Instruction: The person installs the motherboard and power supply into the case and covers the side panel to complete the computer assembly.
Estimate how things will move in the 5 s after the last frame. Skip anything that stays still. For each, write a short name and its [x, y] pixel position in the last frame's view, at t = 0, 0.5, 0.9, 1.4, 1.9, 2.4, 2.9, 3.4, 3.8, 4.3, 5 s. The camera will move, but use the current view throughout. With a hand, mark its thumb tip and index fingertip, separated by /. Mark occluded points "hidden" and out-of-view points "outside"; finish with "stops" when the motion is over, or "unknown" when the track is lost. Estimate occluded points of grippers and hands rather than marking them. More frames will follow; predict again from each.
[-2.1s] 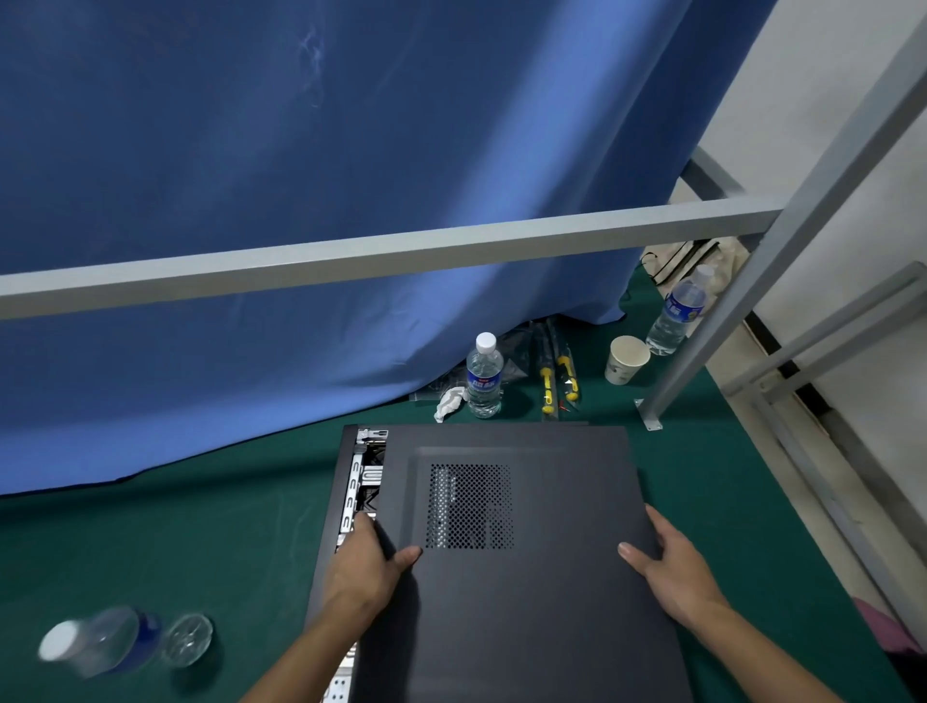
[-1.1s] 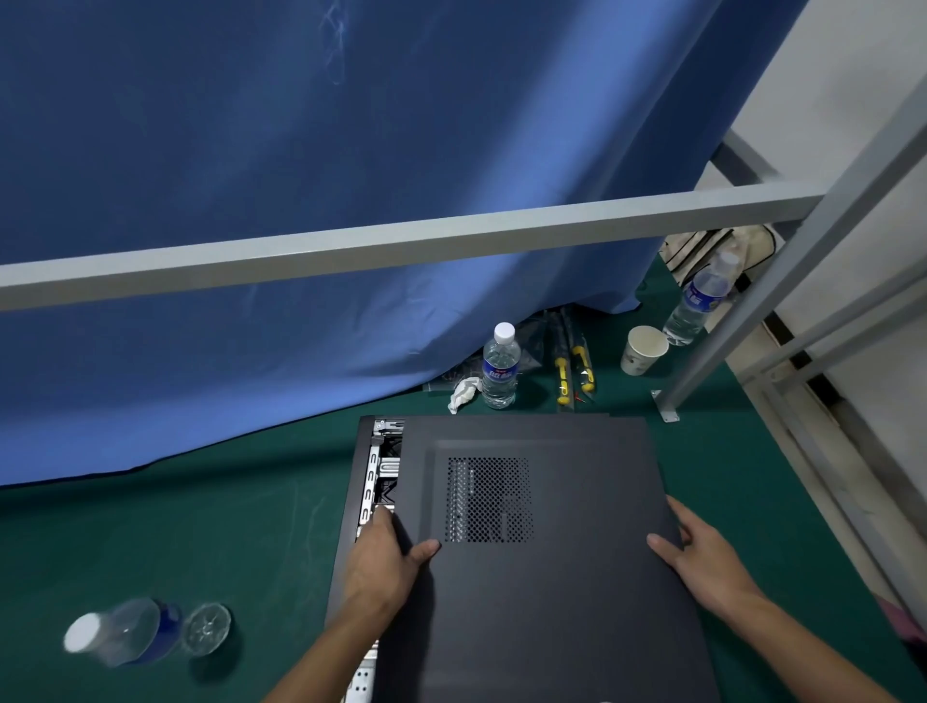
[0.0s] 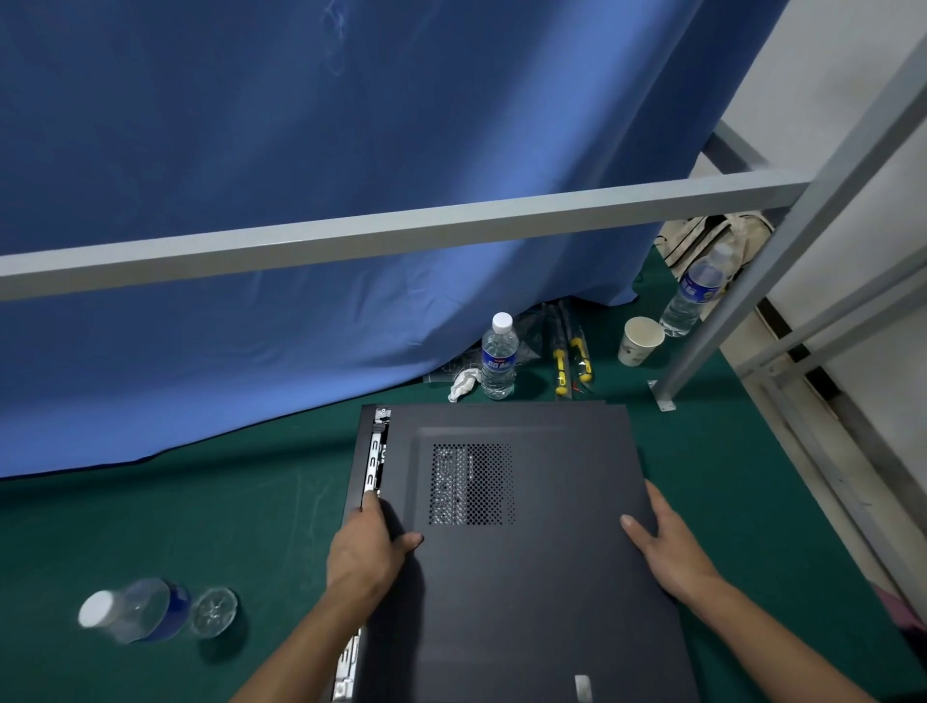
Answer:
dark gray vented side panel: [521, 538] [518, 536] [517, 537] [509, 536] [517, 537] [517, 537] [516, 537] [504, 537] stops
left hand: [418, 527]/[379, 509] [415, 525]/[375, 507] [415, 526]/[374, 508] [409, 527]/[368, 506] [415, 527]/[371, 508] [413, 526]/[367, 513] [415, 525]/[366, 511] [397, 526]/[352, 517] [401, 474]/[347, 464] [409, 470]/[358, 457] [415, 522]/[361, 502]
right hand: [623, 516]/[641, 477] [620, 516]/[636, 476] [623, 515]/[634, 476] [617, 514]/[630, 476] [627, 517]/[638, 478] [627, 521]/[636, 481] [628, 521]/[630, 481] [605, 514]/[632, 476] [594, 474]/[627, 445] [573, 457]/[601, 430] [582, 526]/[634, 486]

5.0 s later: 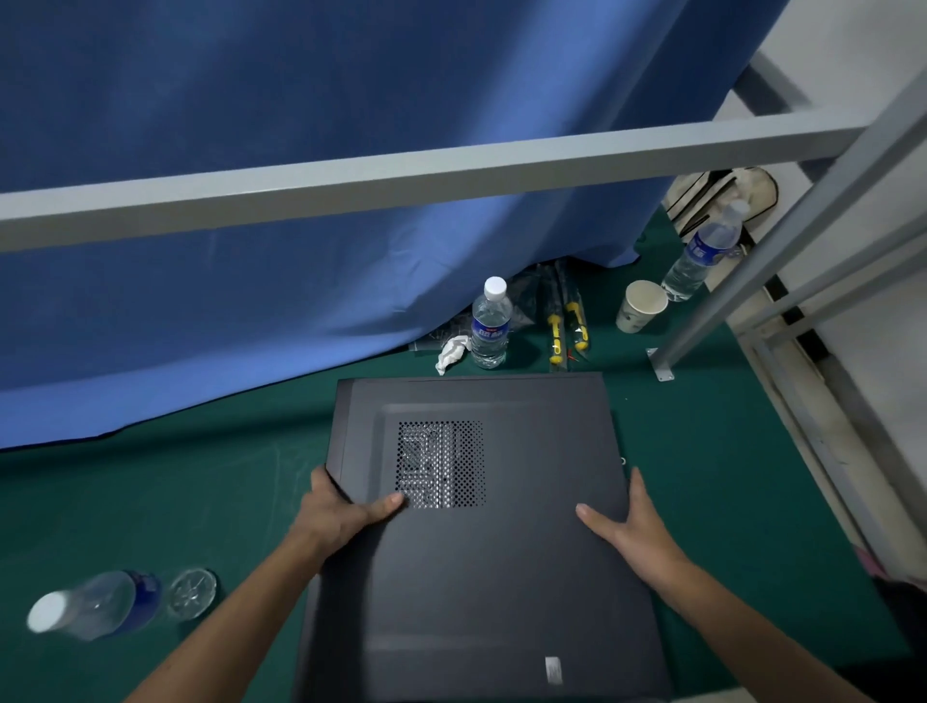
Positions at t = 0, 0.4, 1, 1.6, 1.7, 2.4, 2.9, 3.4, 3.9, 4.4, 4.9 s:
yellow and green screwdriver: hidden hidden hidden hidden hidden [613, 571] [648, 472] [614, 446] [700, 500] [724, 528] [757, 556]
small silver screw: hidden hidden hidden hidden hidden [612, 458] [612, 458] hidden hidden hidden [652, 544]
left hand: [399, 507]/[342, 483] [386, 542]/[335, 536] [386, 570]/[333, 552] [435, 492]/[368, 446] [472, 473]/[418, 426] [554, 465]/[522, 423] [552, 464]/[521, 422] [552, 465]/[520, 423] [553, 467]/[523, 425] [671, 551]/[668, 527] [697, 565]/[698, 557]
right hand: [577, 509]/[632, 464] [591, 533]/[633, 499] [620, 530]/[645, 506] [605, 489]/[623, 471] [615, 486]/[619, 474] [624, 599]/[624, 592] [638, 500]/[640, 492] [603, 461]/[618, 470] [661, 512]/[667, 517] [688, 538]/[689, 551] [728, 561]/[746, 591]

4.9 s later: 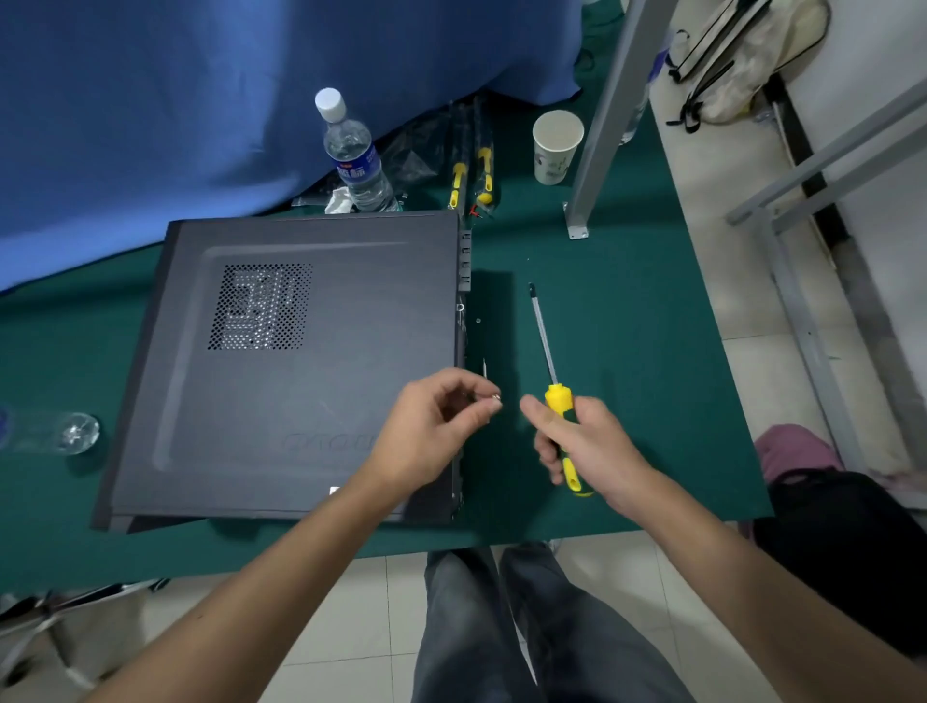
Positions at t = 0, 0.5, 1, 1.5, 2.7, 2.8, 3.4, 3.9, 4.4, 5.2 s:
yellow and green screwdriver: [559, 399] [590, 440] [588, 447] [598, 445] [575, 422] [574, 423] [566, 439] [564, 430] [561, 413] [561, 425]
small silver screw: [497, 399] [474, 391] [476, 407] [486, 407] [462, 414] [461, 413] [455, 419] [455, 413] [454, 416] [453, 426]
left hand: [493, 406]/[494, 398] [477, 405]/[471, 392] [480, 420]/[478, 411] [492, 422]/[488, 413] [469, 423]/[468, 420] [469, 421]/[469, 419] [461, 423]/[463, 425] [471, 390]/[473, 388] [441, 366]/[442, 324] [438, 366]/[436, 324]
right hand: [520, 401]/[546, 434] [581, 445]/[614, 460] [580, 450]/[608, 465] [596, 449]/[623, 463] [620, 419]/[619, 406] [618, 421]/[617, 407] [613, 445]/[608, 428] [604, 423]/[604, 422] [603, 400]/[604, 399] [599, 406]/[602, 420]

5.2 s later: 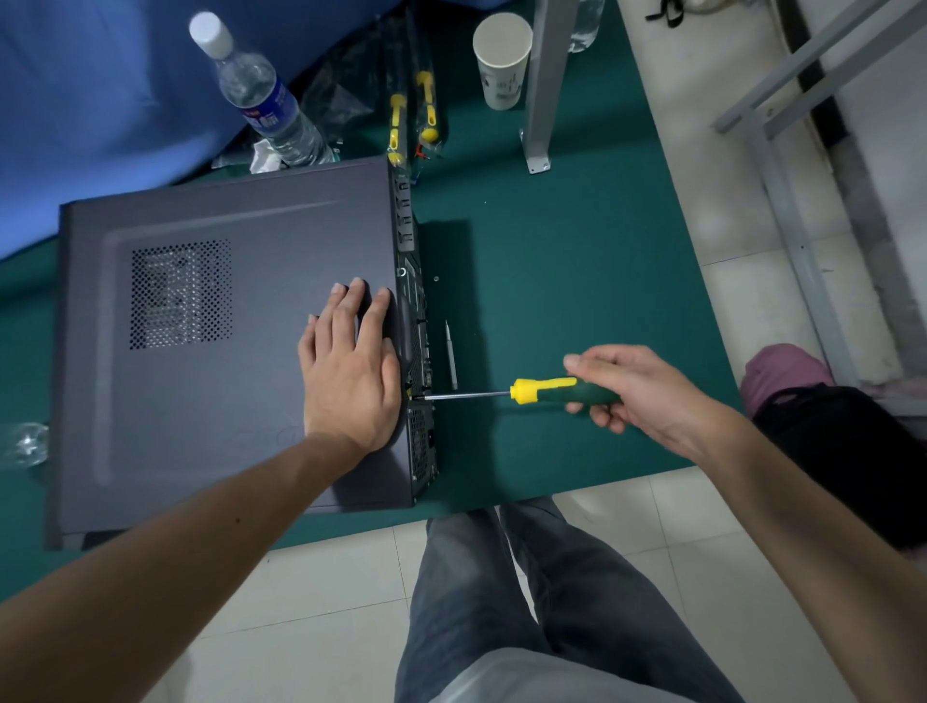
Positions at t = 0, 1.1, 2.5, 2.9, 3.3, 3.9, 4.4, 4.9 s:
right hand: [563, 368]/[567, 382] [565, 371]/[564, 380] [570, 364]/[573, 371] [563, 371]/[566, 378] [564, 367]/[569, 386] [569, 376]/[574, 380] [566, 361]/[567, 391] [559, 395]/[565, 385]

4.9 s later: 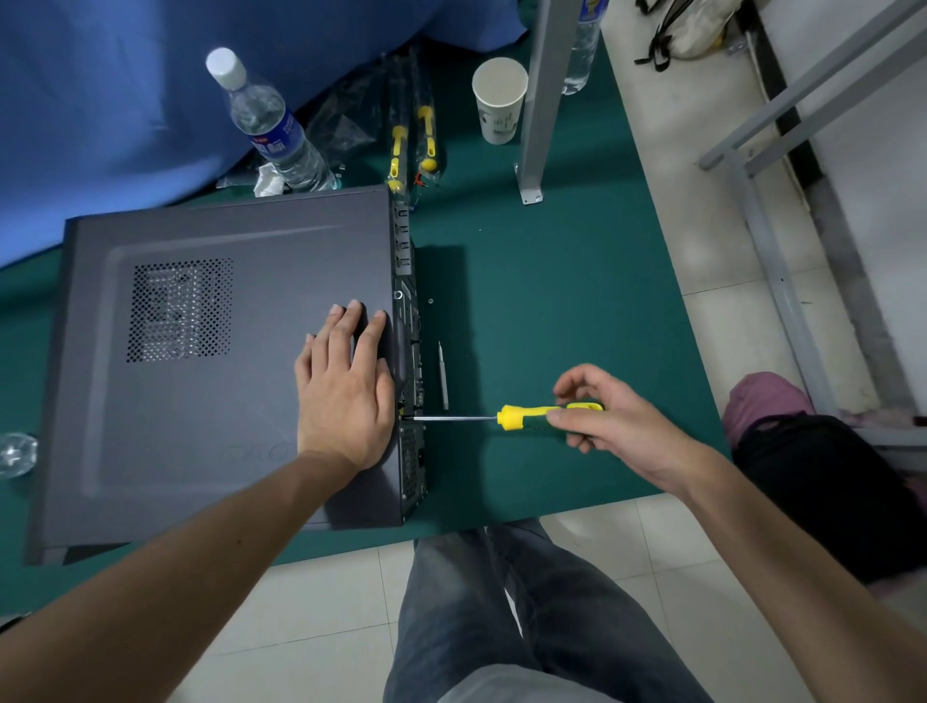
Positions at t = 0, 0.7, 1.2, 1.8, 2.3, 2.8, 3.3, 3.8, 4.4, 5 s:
yellow and green screwdriver: [511, 417] [511, 409] [510, 412] [530, 341] [454, 277] [475, 288] [489, 245] [497, 231] [553, 273] [563, 267]
small silver screw: [430, 300] [430, 300] [430, 300] [430, 300] hidden hidden hidden hidden [409, 198] [414, 197]
left hand: [378, 362]/[373, 317] [379, 363]/[373, 317] [379, 363]/[374, 318] [363, 291]/[354, 262] [341, 209]/[325, 190] [344, 211]/[327, 193] [363, 229]/[361, 192] [457, 258]/[465, 250] [391, 202]/[392, 183] [396, 203]/[396, 175]
right hand: [547, 417]/[553, 408] [556, 410]/[553, 397] [546, 399]/[548, 408] [525, 380]/[523, 373] [433, 298]/[446, 301] [450, 300]/[457, 305] [449, 252]/[453, 270] [453, 224]/[457, 272] [522, 271]/[576, 306] [542, 266]/[588, 294]

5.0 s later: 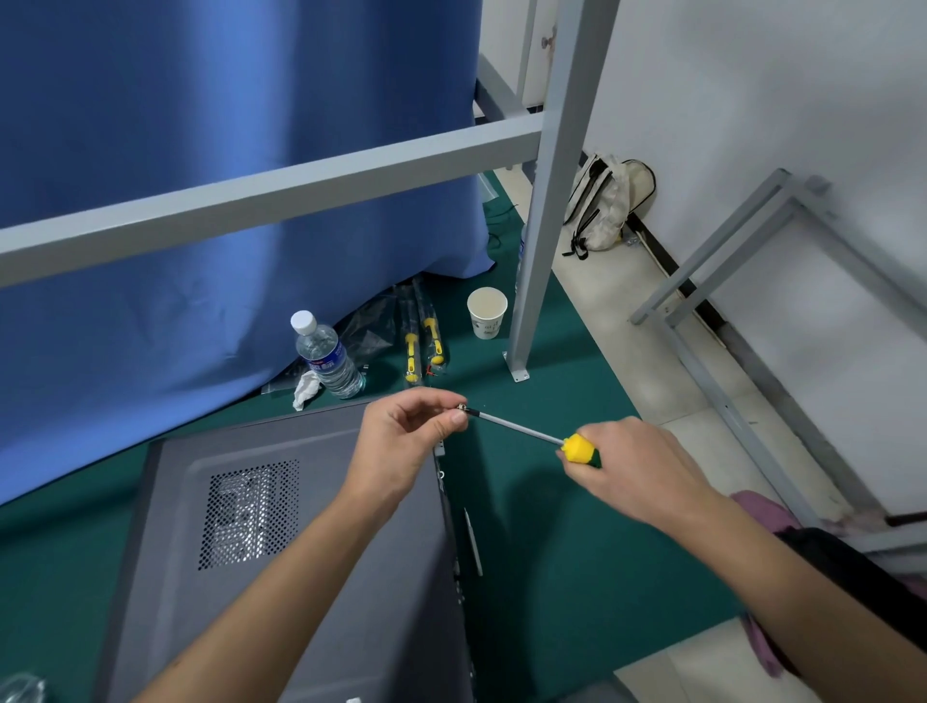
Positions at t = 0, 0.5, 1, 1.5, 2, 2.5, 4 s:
yellow and green screwdriver: [578, 448] [561, 443] [530, 408] [521, 396] [512, 406] stops
small silver screw: [462, 407] [453, 429] [436, 415] [444, 406] [437, 418] [435, 406] [430, 415]
left hand: [462, 420]/[464, 404] [450, 435]/[451, 425] [434, 412]/[435, 414] [440, 404]/[443, 403] [437, 411]/[436, 413] [435, 399]/[437, 398] [431, 384]/[434, 385]
right hand: [563, 449]/[600, 466] [574, 461]/[568, 445] [568, 404]/[572, 394] [563, 388]/[562, 379] [551, 398]/[549, 388] [551, 391]/[549, 382] [545, 398]/[545, 386]

